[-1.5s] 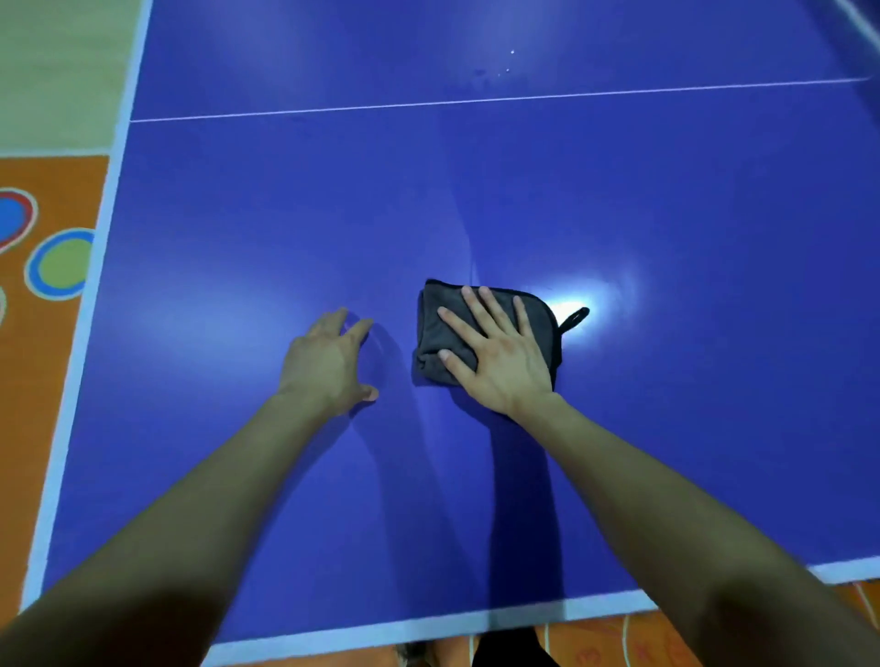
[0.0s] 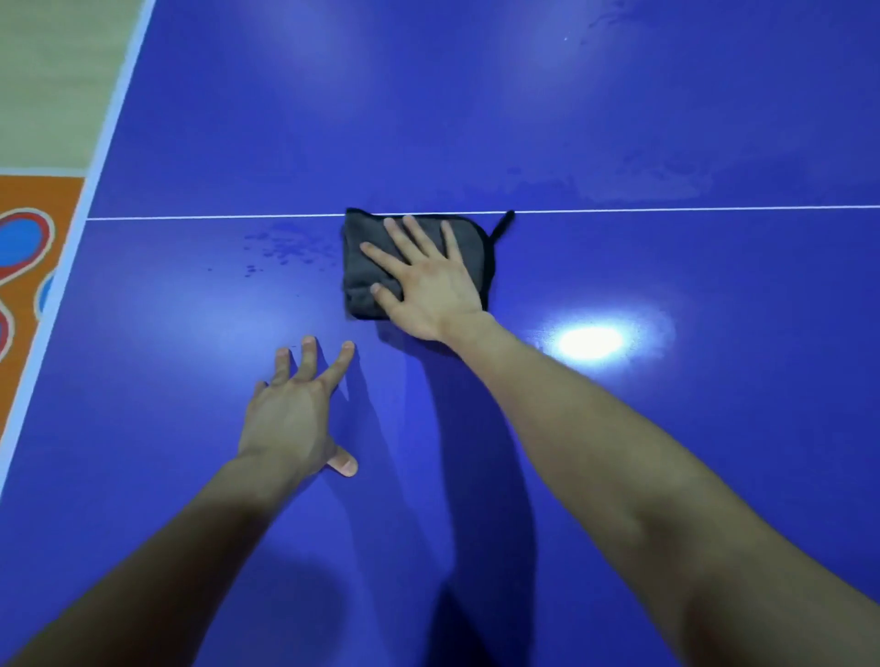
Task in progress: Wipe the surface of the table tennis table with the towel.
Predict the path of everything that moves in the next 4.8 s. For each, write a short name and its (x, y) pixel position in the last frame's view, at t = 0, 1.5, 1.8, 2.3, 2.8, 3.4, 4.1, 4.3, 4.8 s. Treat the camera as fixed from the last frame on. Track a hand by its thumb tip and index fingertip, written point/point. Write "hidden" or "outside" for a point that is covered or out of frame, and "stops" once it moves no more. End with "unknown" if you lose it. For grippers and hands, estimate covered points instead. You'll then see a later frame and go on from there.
dark gray towel with black trim: (417, 267) (696, 304) (420, 315) (741, 378) (597, 437) (409, 511) (460, 591) (638, 651) outside
left hand: (359, 470)/(350, 331) (361, 473)/(353, 332) (360, 476)/(349, 331) (356, 479)/(333, 342) (354, 470)/(332, 370) outside/(335, 521) outside/(345, 521) outside/(340, 551) outside
right hand: (376, 287)/(372, 246) (652, 269)/(690, 226) (376, 309)/(391, 257) (689, 349)/(726, 316) (567, 422)/(570, 368) (366, 520)/(364, 448) (407, 592)/(422, 517) (608, 637)/(610, 564) outside

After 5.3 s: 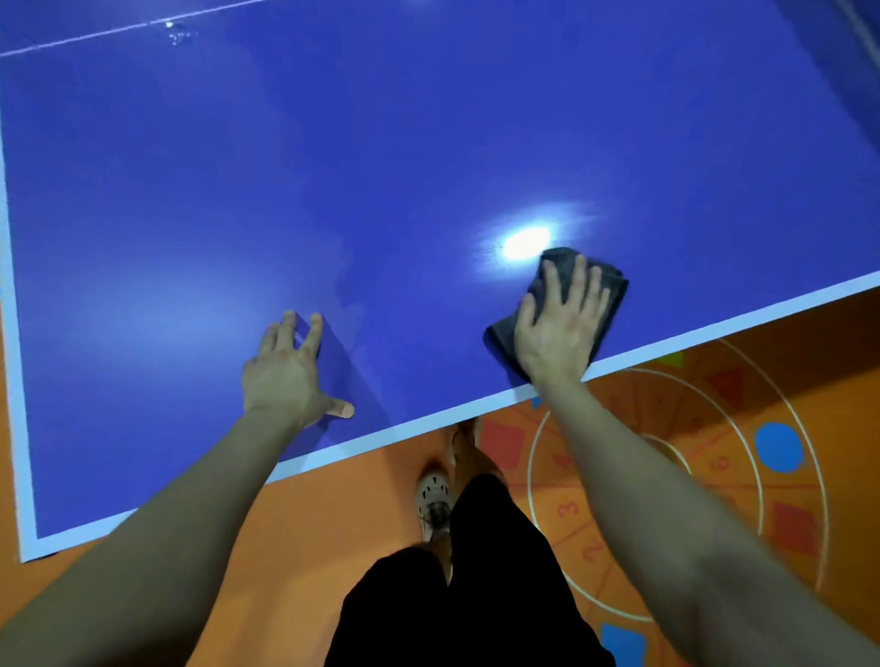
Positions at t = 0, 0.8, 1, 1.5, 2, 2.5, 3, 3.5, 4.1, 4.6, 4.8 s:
dark gray towel with black trim: (557, 314) (477, 374) (461, 392) (470, 389) (233, 317) (148, 78) (237, 178) (206, 30) (210, 34) (270, 142) (319, 45)
left hand: (362, 411)/(315, 306) (356, 408)/(309, 306) (354, 406)/(337, 366) (429, 439)/(408, 433) (143, 332)/(149, 325) (103, 172)/(108, 134) (152, 182)/(138, 160) (143, 181)/(127, 154) (140, 177)/(124, 149) stops
right hand: (528, 295)/(550, 263) (437, 361)/(471, 322) (473, 339)/(480, 315) (500, 338)/(509, 330) (326, 259)/(335, 263) (260, 106)/(254, 96) (209, 193)/(207, 155) (165, 38)/(182, 3) (173, 44)/(182, 6) (256, 158)/(243, 123) (287, 47)/(300, 11)

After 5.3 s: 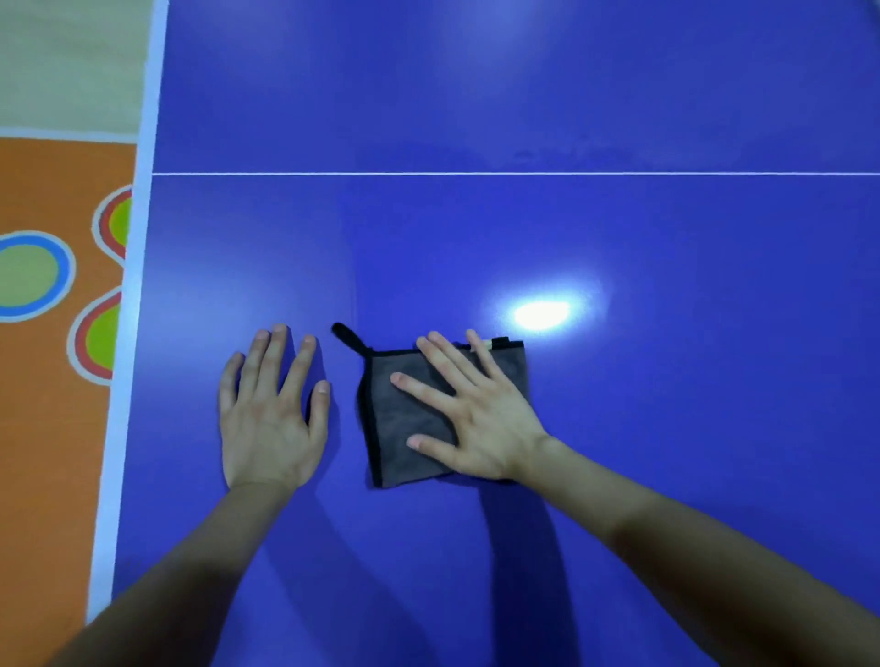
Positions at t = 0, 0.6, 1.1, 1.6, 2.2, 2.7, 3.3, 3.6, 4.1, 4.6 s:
dark gray towel with black trim: (445, 410) (405, 355) (430, 239) outside (405, 380) outside outside (555, 529) outside outside
left hand: (316, 379)/(297, 337) (303, 378)/(297, 336) (304, 381)/(298, 337) (315, 390)/(306, 350) outside/(275, 575) outside/(323, 633) outside/(329, 631) outside/(327, 627) outside/(327, 623) outside/(328, 632)
right hand: (413, 432)/(401, 370) (371, 366)/(364, 312) (398, 238)/(400, 198) outside/(387, 633) (363, 389)/(373, 329) outside/(446, 628) outside (505, 549)/(529, 471) outside/(600, 616) outside

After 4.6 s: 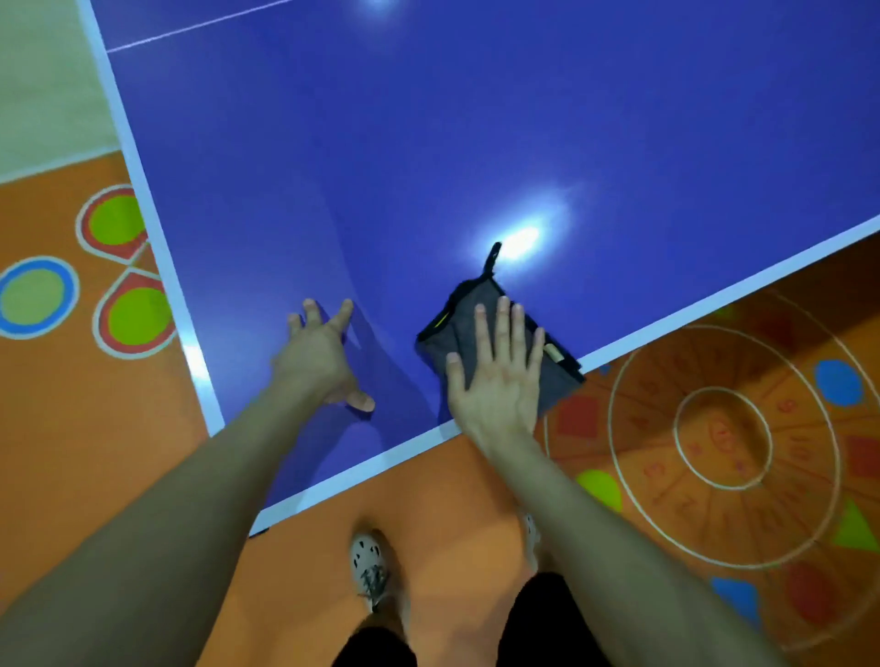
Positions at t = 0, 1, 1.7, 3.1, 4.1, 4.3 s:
dark gray towel with black trim: (498, 358) (366, 326) (361, 280) (255, 103) (202, 69) (358, 30)
left hand: (377, 414)/(347, 294) (275, 411)/(248, 279) (251, 294)/(229, 229) (264, 251)/(189, 143) (225, 207)/(179, 100) (227, 211)/(181, 102)
right hand: (455, 350)/(491, 303) (347, 351)/(321, 307) (359, 305)/(315, 283) (233, 133)/(196, 108) (162, 74)/(155, 40) (329, 30)/(331, 2)

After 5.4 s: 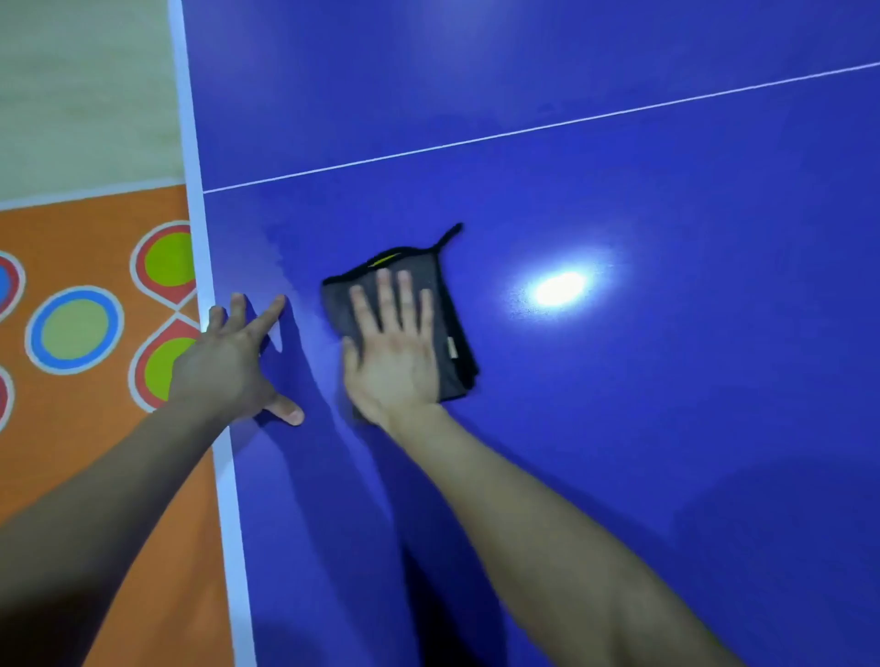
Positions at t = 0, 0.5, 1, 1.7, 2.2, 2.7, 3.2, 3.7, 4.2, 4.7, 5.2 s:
dark gray towel with black trim: (400, 327) (661, 329) (493, 427) (428, 549) outside outside outside (289, 545) (333, 593) outside outside
left hand: (310, 429)/(284, 291) (313, 422)/(284, 287) (309, 534)/(288, 403) (307, 569)/(292, 406) (268, 650)/(294, 519) (269, 642)/(301, 518) (250, 661)/(298, 526) (231, 436)/(266, 354) (250, 428)/(296, 312) (248, 431)/(294, 317) (235, 433)/(291, 317)
right hand: (349, 339)/(363, 283) (621, 319)/(646, 281) (461, 434)/(455, 375) (401, 559)/(395, 492) outside/(300, 639) outside outside (264, 511)/(322, 486) (338, 541)/(403, 555) outside (316, 632)/(382, 623)

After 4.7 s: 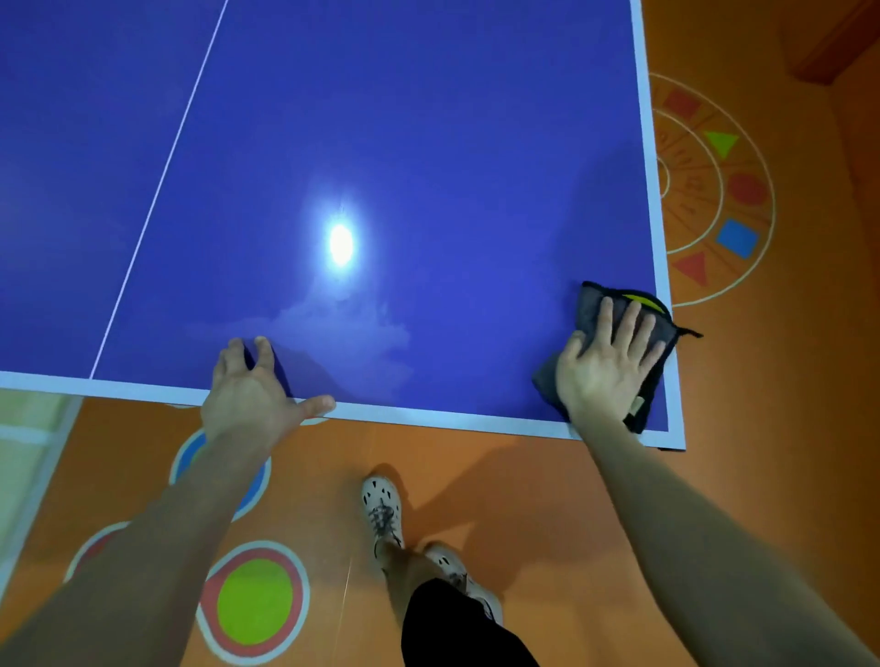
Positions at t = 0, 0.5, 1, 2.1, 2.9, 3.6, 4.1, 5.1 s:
dark gray towel with black trim: (609, 358) (538, 381) (309, 356) (350, 368) (186, 251) (306, 364) (639, 390) (214, 289)
left hand: (343, 393)/(260, 329) (339, 388)/(258, 333) (229, 390)/(232, 351) (86, 367)/(75, 272) (63, 368)/(75, 273) (102, 395)/(98, 346) (274, 437)/(277, 403) (123, 406)/(97, 364)
right hand: (582, 337)/(610, 306) (508, 376)/(517, 329) (269, 358)/(280, 312) (322, 333)/(373, 318) (144, 234)/(176, 203) (270, 355)/(285, 312) (608, 362)/(639, 339) (176, 290)/(177, 252)

